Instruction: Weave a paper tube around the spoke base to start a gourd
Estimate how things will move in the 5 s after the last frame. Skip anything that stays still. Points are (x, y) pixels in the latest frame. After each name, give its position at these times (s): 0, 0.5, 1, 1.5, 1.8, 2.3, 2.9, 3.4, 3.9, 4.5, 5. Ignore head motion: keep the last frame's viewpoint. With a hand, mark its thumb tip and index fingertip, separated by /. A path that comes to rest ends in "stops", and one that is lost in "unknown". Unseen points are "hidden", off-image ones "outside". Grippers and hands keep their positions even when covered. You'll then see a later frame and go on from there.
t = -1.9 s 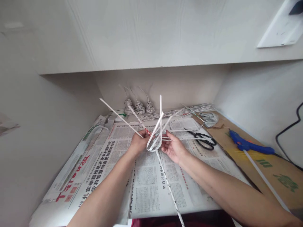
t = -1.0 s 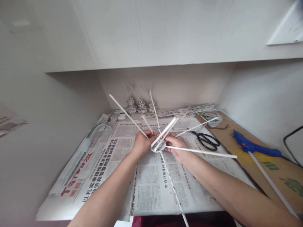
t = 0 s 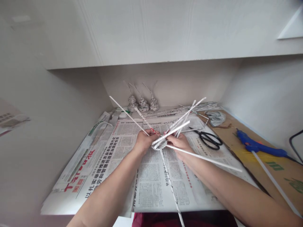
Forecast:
left hand: (162, 135)/(160, 133) (163, 137)/(162, 135) (161, 134)/(157, 136) (164, 138)/(161, 135) (165, 139)/(165, 137) (164, 140)/(163, 138) (161, 136)/(158, 137) (158, 133)/(154, 134) (156, 133)/(155, 130) (162, 135)/(160, 132) (155, 139)/(156, 135)
right hand: (164, 135)/(166, 134) (162, 136)/(164, 132) (164, 137)/(163, 132) (163, 135)/(164, 134) (163, 135)/(163, 133) (163, 136)/(160, 135) (164, 136)/(162, 131) (166, 133)/(165, 130) (175, 125)/(175, 126) (163, 138)/(163, 137) (164, 137)/(164, 136)

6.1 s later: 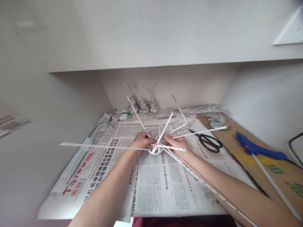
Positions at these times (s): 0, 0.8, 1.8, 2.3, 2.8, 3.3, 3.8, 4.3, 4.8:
woven paper-tube gourd base with spokes: (156, 148) (151, 150) (157, 153) (157, 159) (154, 157) (157, 152) (160, 151) stops
left hand: (157, 141)/(154, 139) (155, 144)/(152, 142) (163, 145)/(159, 142) (162, 153)/(161, 150) (161, 148)/(160, 144) (162, 143)/(159, 140) (162, 143)/(160, 141) (162, 143)/(163, 141) (161, 143)/(163, 142)
right hand: (164, 136)/(163, 139) (177, 137)/(187, 141) (168, 138)/(167, 136) (191, 121)/(192, 116) (174, 130)/(171, 128) (165, 138)/(165, 140) (163, 143)/(162, 136) (164, 145)/(161, 141) (163, 139)/(165, 143)

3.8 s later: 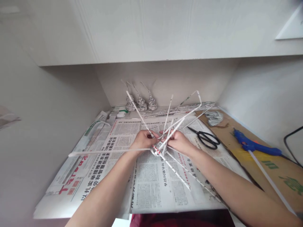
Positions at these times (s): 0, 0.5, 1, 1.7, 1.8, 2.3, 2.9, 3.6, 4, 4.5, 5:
woven paper-tube gourd base with spokes: (158, 149) (158, 149) (159, 150) (159, 147) (160, 147) (159, 148) (159, 150) (158, 149) (157, 150) (154, 143) (148, 134)
left hand: (161, 140)/(159, 138) (160, 141)/(162, 139) (159, 140)/(162, 139) (160, 140)/(162, 136) (160, 141)/(162, 136) (162, 139)/(161, 138) (160, 137)/(161, 138) (160, 138)/(160, 137) (160, 141)/(159, 139) (156, 137)/(153, 138) (151, 129)/(149, 130)
right hand: (162, 140)/(161, 133) (163, 143)/(160, 139) (162, 136)/(164, 140) (162, 140)/(163, 136) (162, 140)/(163, 135) (162, 141)/(159, 134) (163, 140)/(160, 134) (164, 141)/(164, 140) (163, 139)/(166, 136) (190, 117)/(187, 118) (170, 125)/(170, 135)

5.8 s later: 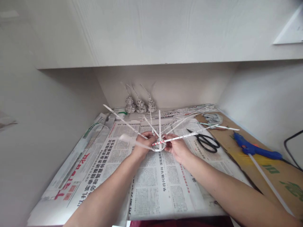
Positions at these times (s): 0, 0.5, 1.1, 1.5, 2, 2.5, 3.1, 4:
woven paper-tube gourd base with spokes: (158, 145) (158, 147) (159, 149) (160, 149) (160, 146) (159, 148) (160, 147) (161, 151)
right hand: (164, 136)/(165, 137) (163, 136)/(164, 138) (163, 137)/(163, 138) (162, 139)/(165, 139) (163, 139)/(167, 140) (162, 140)/(165, 140) (162, 138)/(164, 138) (161, 142)/(163, 143)

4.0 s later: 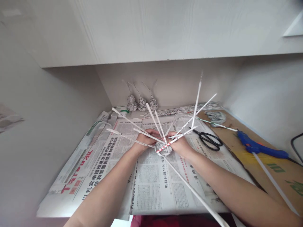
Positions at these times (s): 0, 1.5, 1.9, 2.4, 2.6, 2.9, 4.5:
woven paper-tube gourd base with spokes: (163, 148) (164, 149) (160, 145) (161, 146) (160, 147) (159, 146) (155, 140)
left hand: (163, 140)/(161, 136) (164, 140)/(162, 138) (160, 137)/(157, 136) (162, 140)/(161, 139) (161, 141)/(159, 140) (161, 141)/(159, 140) (157, 136)/(155, 135)
right hand: (163, 139)/(165, 141) (165, 136)/(166, 138) (163, 136)/(163, 137) (162, 139)/(162, 139) (168, 132)/(169, 132) (187, 117)/(189, 118) unknown

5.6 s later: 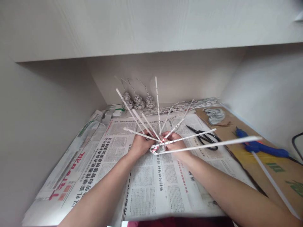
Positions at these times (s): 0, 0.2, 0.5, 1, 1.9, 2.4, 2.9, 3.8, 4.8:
left hand: (155, 140)/(156, 137) (155, 140)/(157, 137) (155, 139)/(159, 136) (154, 139)/(160, 135) (157, 139)/(159, 135) (157, 138)/(158, 134) (156, 136)/(156, 131) (157, 136)/(159, 136) (156, 137)/(159, 136)
right hand: (160, 138)/(162, 137) (161, 136)/(164, 136) (163, 133)/(163, 135) (162, 137)/(162, 137) (163, 137)/(163, 134) (162, 136)/(160, 133) stops

